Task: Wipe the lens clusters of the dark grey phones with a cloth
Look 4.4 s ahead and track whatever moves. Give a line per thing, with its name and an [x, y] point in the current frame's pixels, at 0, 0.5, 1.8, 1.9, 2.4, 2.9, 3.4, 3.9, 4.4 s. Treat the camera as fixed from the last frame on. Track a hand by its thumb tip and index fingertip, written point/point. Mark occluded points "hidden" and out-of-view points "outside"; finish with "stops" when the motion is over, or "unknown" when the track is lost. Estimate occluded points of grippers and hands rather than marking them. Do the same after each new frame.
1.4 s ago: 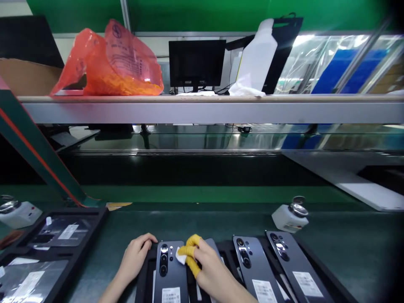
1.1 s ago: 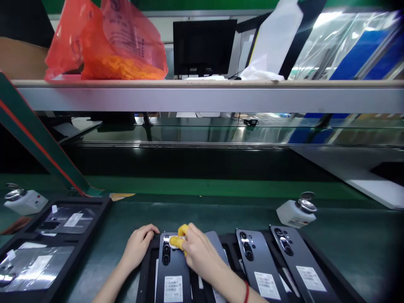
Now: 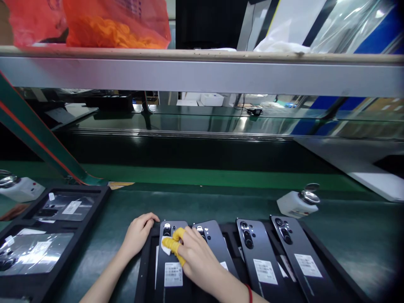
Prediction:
small white cleaning cloth: [166, 246] [186, 233] [180, 236] [184, 226] [174, 253] [176, 273] [179, 298] [180, 301] [214, 209]
left hand: [153, 220]/[159, 224] [153, 220]/[159, 224] [153, 219]/[158, 224] [153, 219]/[158, 224] [154, 219]/[158, 224] [153, 220]/[158, 225] [153, 220]/[157, 224] [154, 218]/[158, 222] [154, 236]/[161, 230]
right hand: [183, 251]/[173, 252] [199, 236]/[184, 239] [191, 244]/[188, 244] [196, 235]/[191, 235] [185, 263]/[184, 262] outside outside/[195, 301] outside [216, 217]/[208, 213]

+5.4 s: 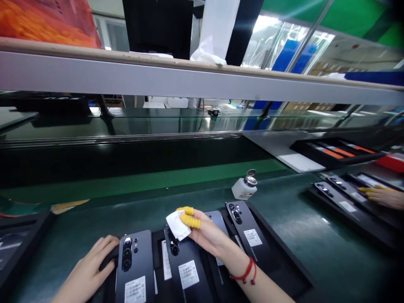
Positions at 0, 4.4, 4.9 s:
small white cleaning cloth: [178, 225] [249, 197] [258, 201]
right hand: [182, 219]/[178, 214] [251, 196]/[248, 190] [259, 199]/[255, 195]

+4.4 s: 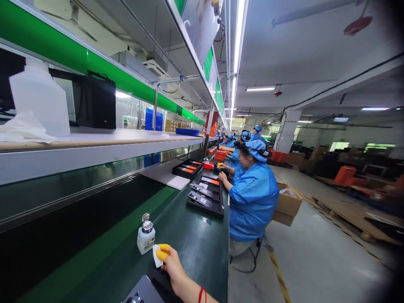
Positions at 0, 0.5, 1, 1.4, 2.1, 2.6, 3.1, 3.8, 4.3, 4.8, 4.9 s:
small white cleaning cloth: [157, 256] [162, 258] hidden hidden outside outside hidden hidden hidden hidden outside

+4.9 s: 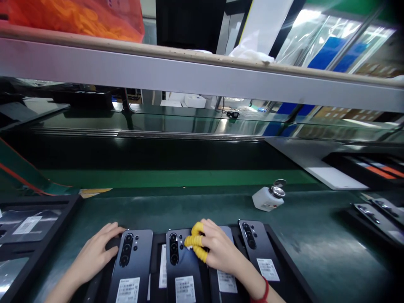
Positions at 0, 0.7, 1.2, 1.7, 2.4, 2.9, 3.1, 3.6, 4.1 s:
small white cleaning cloth: [188, 245] [176, 249] [174, 259] [172, 258] [173, 258] [181, 245] [177, 259] [184, 244] [185, 243]
left hand: [113, 243]/[121, 230] [115, 242]/[122, 230] [114, 243]/[122, 231] [113, 245]/[123, 231] [114, 244]/[123, 231] [115, 244]/[122, 234] [119, 229]/[124, 234] [126, 228]/[127, 232] [126, 228]/[127, 232]
right hand: [192, 244]/[183, 247] [183, 250]/[177, 249] [182, 259]/[181, 263] [181, 254]/[170, 254] [178, 256]/[172, 260] [187, 250]/[178, 247] [183, 258]/[181, 263] [188, 243]/[181, 244] [188, 241]/[181, 242]

